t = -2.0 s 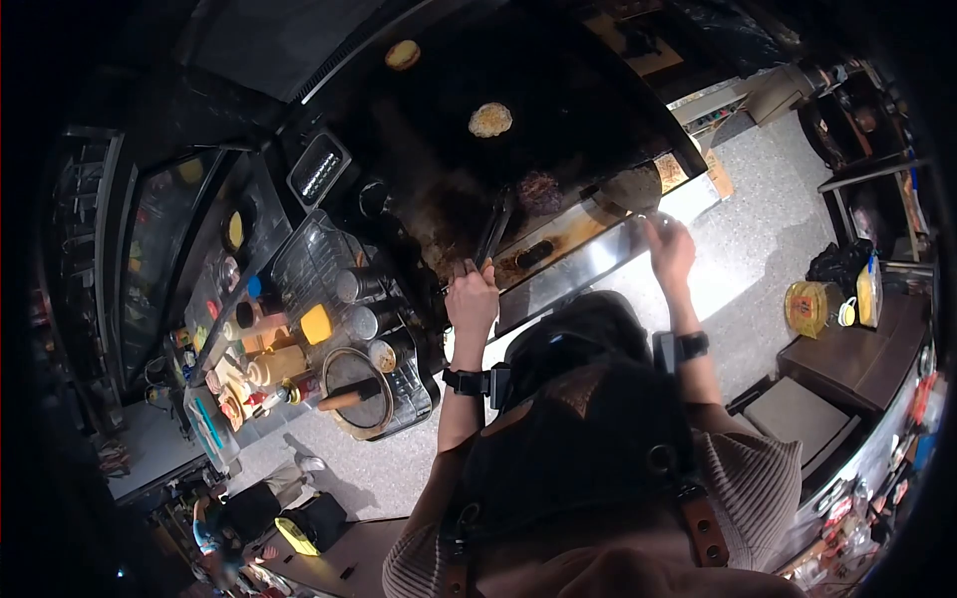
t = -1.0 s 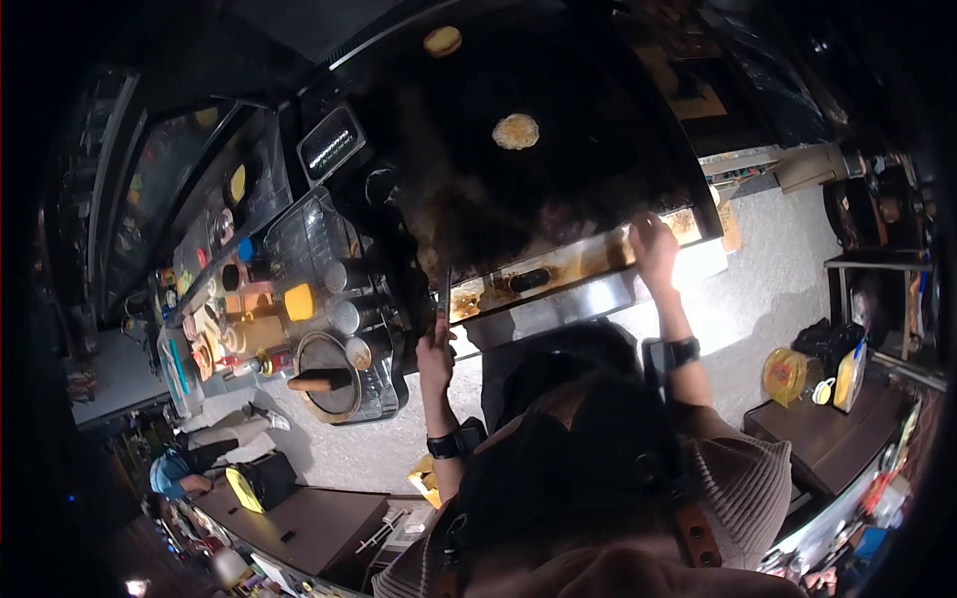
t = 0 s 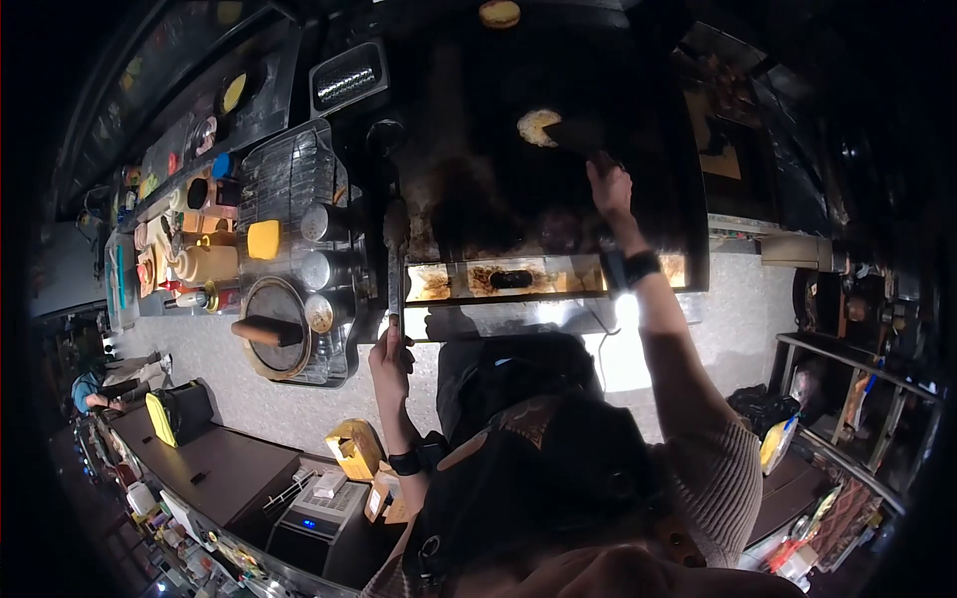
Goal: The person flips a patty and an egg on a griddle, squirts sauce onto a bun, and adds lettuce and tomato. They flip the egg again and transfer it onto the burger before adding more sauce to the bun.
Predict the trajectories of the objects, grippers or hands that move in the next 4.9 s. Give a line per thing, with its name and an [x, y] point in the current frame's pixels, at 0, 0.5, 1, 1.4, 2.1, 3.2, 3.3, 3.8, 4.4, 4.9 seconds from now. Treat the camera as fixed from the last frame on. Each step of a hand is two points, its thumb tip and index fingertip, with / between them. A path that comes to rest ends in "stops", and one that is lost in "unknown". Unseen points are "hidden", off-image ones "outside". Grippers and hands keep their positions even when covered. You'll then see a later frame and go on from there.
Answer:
metal tongs: [395, 271] [395, 271] [391, 273] [391, 274] [386, 284] [381, 285] [383, 283] [399, 267] [409, 253] [400, 272]
wide metal spatula: [577, 138] [568, 132] [573, 133] [565, 127] [570, 124] [554, 219] [533, 246] [487, 304] [498, 304] [491, 314]
left hand: [388, 324]/[409, 345] [389, 324]/[409, 344] [385, 326]/[406, 347] [386, 328]/[407, 349] [383, 337]/[405, 355] [382, 337]/[403, 353] [381, 335]/[404, 352] [395, 319]/[413, 338] [401, 305]/[416, 311] [392, 324]/[409, 341]
right hand: [592, 162]/[599, 151] [582, 156]/[590, 144] [587, 160]/[598, 148] [577, 150]/[588, 138] [585, 158]/[592, 138] [561, 228]/[567, 209] [546, 256]/[553, 240] [518, 321]/[515, 299] [528, 323]/[525, 299] [522, 333]/[518, 308]

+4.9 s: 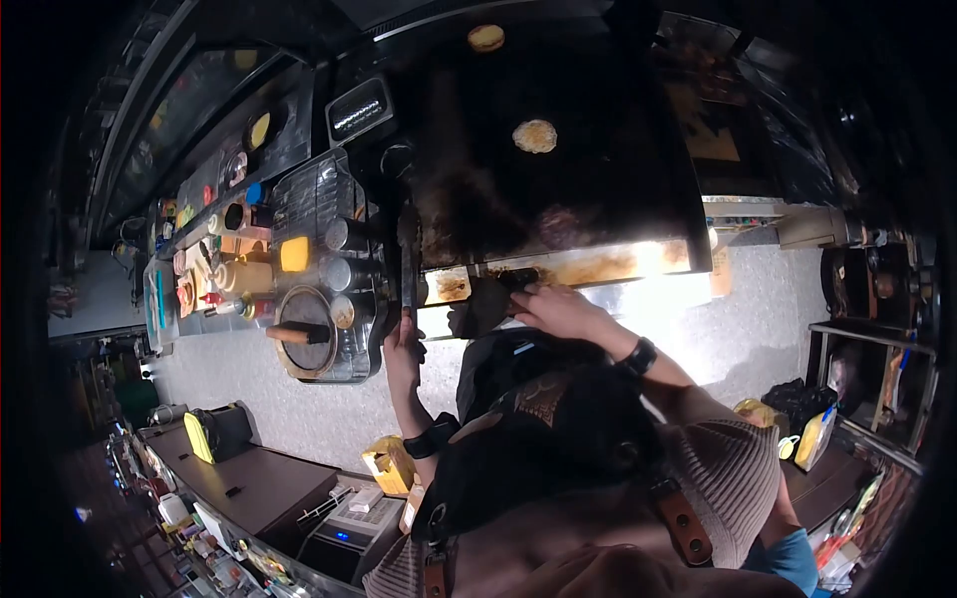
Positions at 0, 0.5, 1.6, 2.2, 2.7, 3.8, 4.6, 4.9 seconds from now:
metal tongs: [410, 269] [410, 275] [417, 275] [417, 273] [417, 272] [435, 278] [484, 270] [464, 266]
wide metal spatula: [492, 302] [488, 309] [482, 311] [483, 307] [481, 311] [522, 300] [579, 356] [560, 355]
left hand: [403, 315]/[421, 331] [402, 321]/[422, 341] [411, 318]/[427, 339] [411, 312]/[428, 335] [410, 316]/[426, 337] [424, 295]/[431, 322] [462, 279]/[466, 302] [439, 279]/[449, 296]
right hand: [520, 317]/[517, 296] [519, 322]/[515, 302] [514, 324]/[510, 305] [514, 321]/[510, 299] [511, 324]/[509, 304] [539, 332]/[545, 319] [574, 390]/[586, 380] [558, 389]/[572, 377]

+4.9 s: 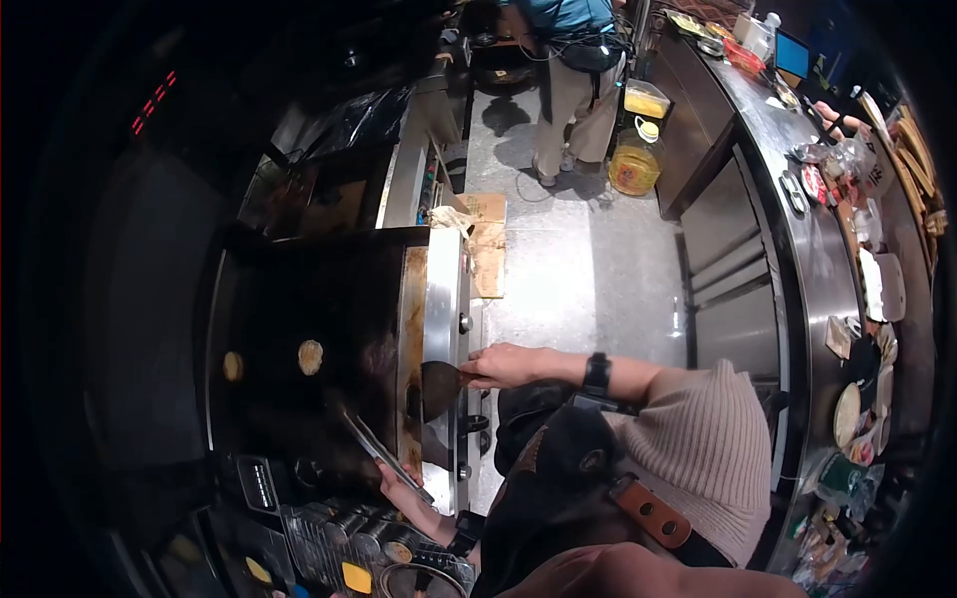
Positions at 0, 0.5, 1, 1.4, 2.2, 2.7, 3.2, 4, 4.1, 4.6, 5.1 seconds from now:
metal tongs: [371, 443] [370, 454] [366, 440] [369, 448] [363, 437] [354, 411] [353, 414] [361, 468] [368, 479] [369, 483] [364, 471]
wide metal spatula: [443, 381] [430, 390] [434, 383] [427, 394] [449, 364] [462, 314] [456, 312] [422, 384] [418, 393] [396, 412] [363, 339]
left hand: [375, 465]/[396, 462] [373, 472]/[396, 472] [369, 460]/[387, 461] [372, 470]/[394, 471] [364, 450]/[390, 454] [359, 425]/[385, 432] [360, 428]/[385, 435] [374, 482]/[394, 479] [382, 487]/[401, 486] [391, 496]/[411, 496] [382, 479]/[399, 483]
right hand: [473, 387]/[471, 373] [463, 391]/[459, 379] [468, 389]/[465, 377] [461, 396]/[459, 384] [480, 365]/[476, 355] [494, 317]/[485, 309] [489, 315]/[482, 306] [457, 375]/[450, 366] [455, 383]/[446, 375] [421, 390]/[409, 380] [371, 326]/[368, 321]

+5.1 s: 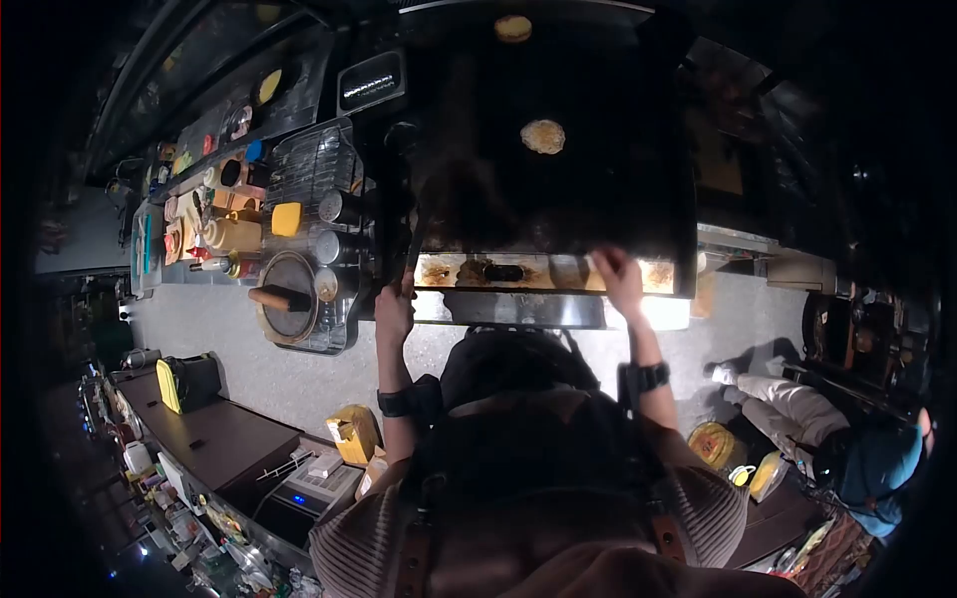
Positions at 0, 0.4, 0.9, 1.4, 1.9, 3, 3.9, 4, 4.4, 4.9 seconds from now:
metal tongs: [416, 242] [417, 230] [415, 230] [431, 236] [415, 226] [421, 218] [514, 150] [515, 150] [518, 150] [523, 152]
wide metal spatula: [577, 239] [609, 228] [616, 231] [615, 247] [614, 255] [611, 254] [621, 260] stops
left hand: [409, 272]/[409, 281] [412, 256]/[411, 272] [414, 254]/[407, 264] [423, 261]/[413, 273] [421, 259]/[411, 271] [431, 242]/[417, 253] [492, 174]/[480, 167] [493, 174]/[481, 165] stops
right hand: [594, 256]/[599, 244] [610, 236]/[618, 225] [627, 255]/[637, 248] [621, 276]/[631, 268] [617, 282]/[628, 280] [615, 285]/[629, 285] [619, 292]/[624, 285] stops

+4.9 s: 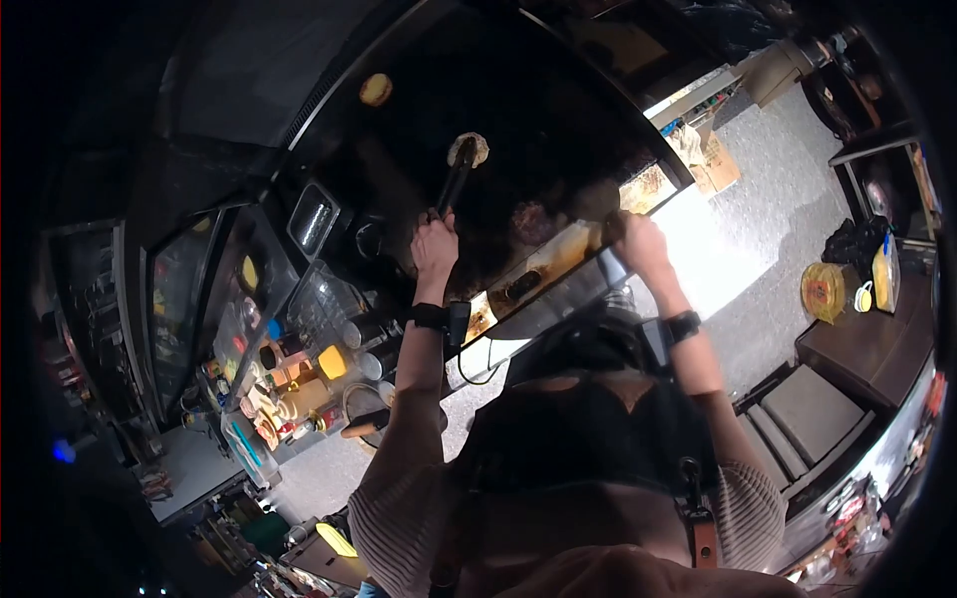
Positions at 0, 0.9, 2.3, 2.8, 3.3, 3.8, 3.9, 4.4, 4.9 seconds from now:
metal tongs: [453, 184] [444, 186] [422, 282] [422, 290] [422, 287] stops
left hand: [448, 215]/[434, 214] [440, 220]/[427, 222] [429, 302]/[423, 317] [429, 314]/[426, 324] [429, 318]/[426, 325] [429, 313]/[427, 321] stops

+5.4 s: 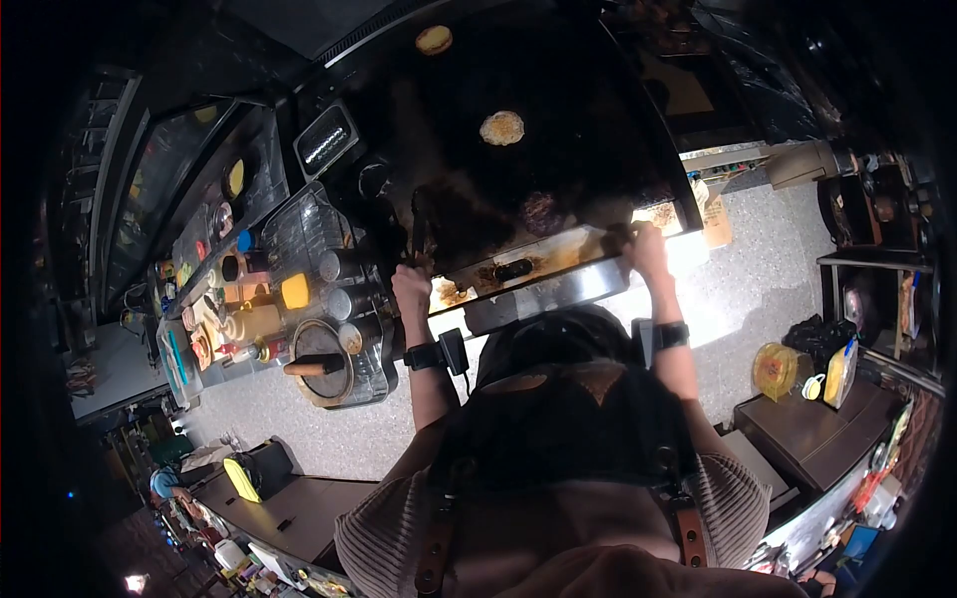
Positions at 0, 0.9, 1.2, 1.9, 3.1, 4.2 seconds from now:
metal tongs: [419, 236] [426, 225] [437, 175] [453, 159] [446, 153] [452, 143]
wide metal spatula: [609, 215] [606, 189] [568, 149] [526, 129] [504, 139] [510, 122]
left hand: [417, 264]/[412, 274] [425, 252]/[413, 262] [442, 199]/[424, 208] [447, 181]/[430, 194] [439, 181]/[428, 188] [433, 174]/[426, 176]
right hand: [630, 242]/[633, 228] [615, 213]/[622, 197] [577, 171]/[581, 160] [554, 140]/[560, 136] [519, 171]/[526, 158] [527, 137]/[537, 127]

